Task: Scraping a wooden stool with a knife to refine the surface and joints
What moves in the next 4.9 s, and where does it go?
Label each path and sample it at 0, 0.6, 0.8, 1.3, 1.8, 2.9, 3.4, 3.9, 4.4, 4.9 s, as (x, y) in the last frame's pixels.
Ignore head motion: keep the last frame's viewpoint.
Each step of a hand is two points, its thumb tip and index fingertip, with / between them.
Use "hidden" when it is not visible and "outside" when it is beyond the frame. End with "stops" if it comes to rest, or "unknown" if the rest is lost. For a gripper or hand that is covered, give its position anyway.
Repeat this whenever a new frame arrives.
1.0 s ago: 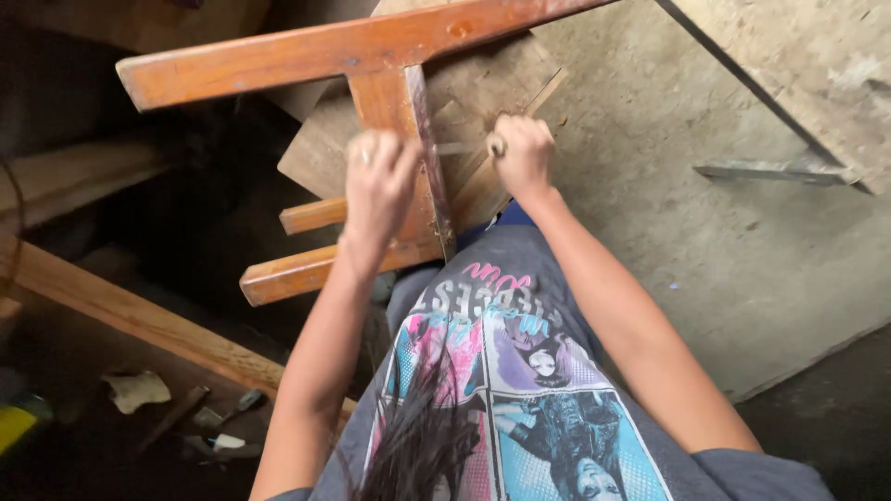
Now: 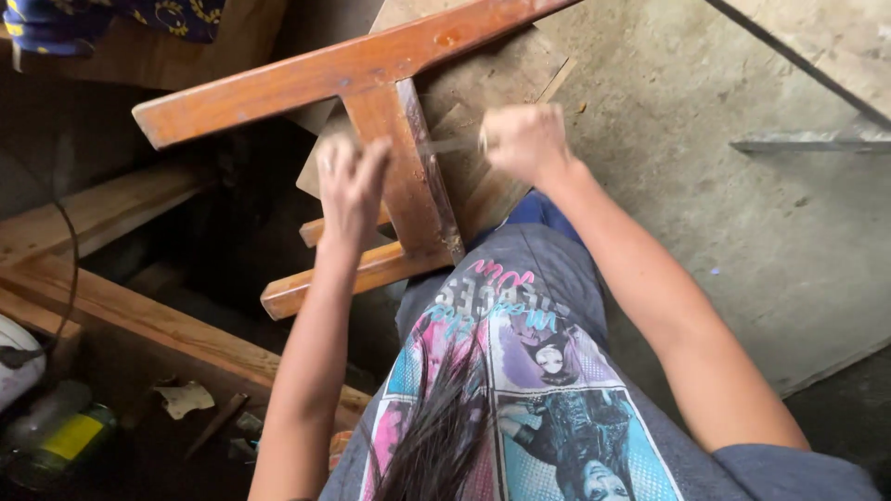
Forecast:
knife: (448, 145) (454, 236) (452, 261) (443, 248) (423, 125) (435, 139) (444, 135) (466, 217) (432, 89) (477, 214)
left hand: (388, 151)/(386, 149) (413, 239)/(408, 238) (413, 264)/(407, 264) (396, 257)/(391, 264) (376, 134)/(363, 148) (419, 147)/(411, 154) (428, 134)/(429, 143) (456, 224)/(454, 230) (398, 92)/(389, 89) (439, 223)/(437, 218)
right hand: (492, 143)/(501, 144) (498, 224)/(506, 230) (497, 241)/(505, 249) (496, 230)/(500, 234) (464, 100)/(477, 120) (450, 123)/(458, 141) (450, 125)/(458, 143) (473, 203)/(481, 211) (467, 73)/(470, 88) (505, 185)/(513, 195)

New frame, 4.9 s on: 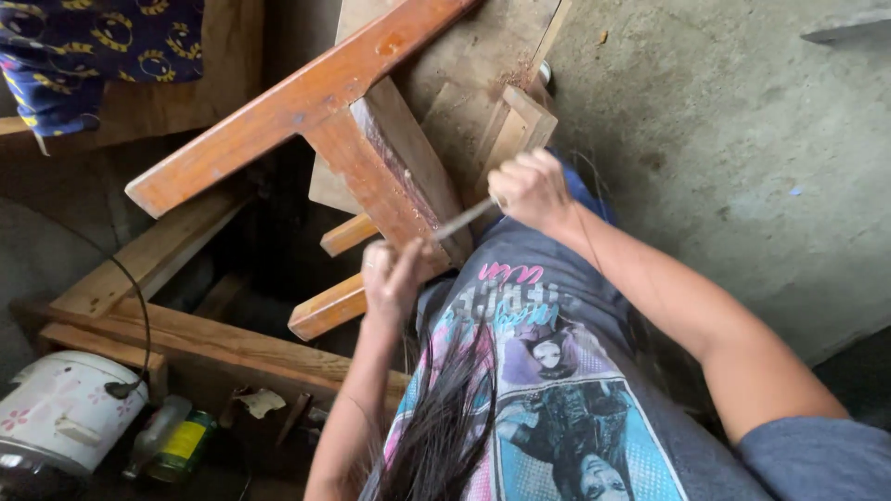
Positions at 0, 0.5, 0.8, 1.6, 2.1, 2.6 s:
knife: (464, 218) (389, 138) (455, 238) (439, 225) outside (257, 35)
left hand: (421, 240)/(418, 235) (343, 160)/(334, 161) (414, 259)/(411, 260) (391, 248)/(385, 254) (336, 317)/(309, 322) (413, 282)/(430, 269)
right hand: (492, 176)/(502, 186) (443, 100)/(449, 109) (499, 210)/(504, 215) (486, 197)/(492, 205) (447, 42)/(469, 39) (376, 99)/(345, 49)

